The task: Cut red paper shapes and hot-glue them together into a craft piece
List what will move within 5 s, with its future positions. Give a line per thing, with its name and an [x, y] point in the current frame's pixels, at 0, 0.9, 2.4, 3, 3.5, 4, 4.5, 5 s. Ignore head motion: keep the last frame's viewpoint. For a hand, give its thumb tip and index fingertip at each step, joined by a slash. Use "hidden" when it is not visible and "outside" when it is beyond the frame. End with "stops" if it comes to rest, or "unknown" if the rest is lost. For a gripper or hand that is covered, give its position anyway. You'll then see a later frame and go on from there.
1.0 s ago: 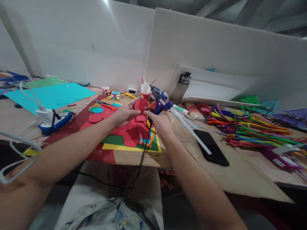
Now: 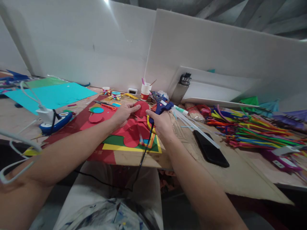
blue hot glue gun: [161, 106] [161, 106] [164, 108] [176, 106] [178, 104] [176, 107] [174, 106] [173, 105]
red paper circle: [141, 109] [141, 107] [122, 99] [113, 125] stops
left hand: [144, 106]/[144, 108] [145, 110]/[142, 107] [129, 96]/[128, 92] [124, 121]/[126, 121] [123, 113]/[120, 118] [125, 105]/[121, 109] [126, 152]/[140, 139] [133, 129]/[136, 131]
right hand: [146, 109]/[150, 109] [146, 109]/[150, 109] [150, 106]/[154, 108] [164, 103]/[167, 105] [167, 104]/[170, 106] [169, 109]/[169, 111] [166, 109]/[167, 112] [165, 109]/[166, 111]

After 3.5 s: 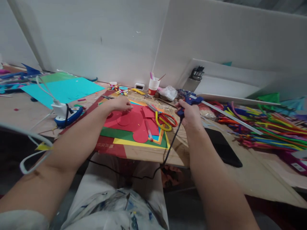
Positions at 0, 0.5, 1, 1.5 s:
blue hot glue gun: [189, 100] [187, 102] [184, 102] [183, 101]
left hand: [131, 108]/[128, 113] [133, 100]/[129, 104] [136, 146]/[148, 134] [142, 124]/[145, 127]
right hand: [177, 100]/[181, 101] [178, 105]/[179, 107] [175, 104]/[176, 107] [174, 105]/[175, 107]

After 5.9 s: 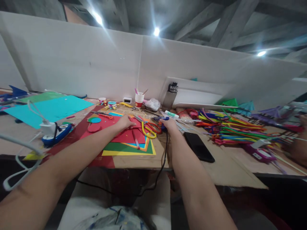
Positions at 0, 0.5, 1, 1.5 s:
yellow-handled scissors: [146, 127] [146, 127] [149, 121] hidden
red rectangular paper piece: [136, 123] [133, 122] [128, 117] [136, 121]
left hand: [137, 125]/[133, 121] [134, 121]/[131, 121] [127, 113]/[124, 114] [136, 117]/[135, 111]
right hand: [160, 120]/[161, 121] [148, 124]/[152, 122] [148, 125]/[149, 118] unknown

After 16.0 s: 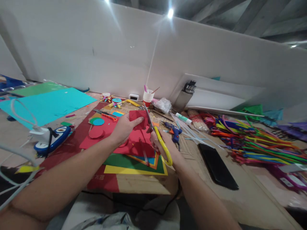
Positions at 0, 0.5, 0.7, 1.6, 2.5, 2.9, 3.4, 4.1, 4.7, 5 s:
left hand: [146, 117]/[144, 114] [146, 116]/[144, 114] [145, 116]/[144, 114] [142, 113]/[140, 112] [144, 115]/[143, 115] [143, 114]/[141, 115] [145, 117]/[143, 119] [146, 119]/[143, 120] [143, 122]/[142, 122] [142, 114]/[140, 115]

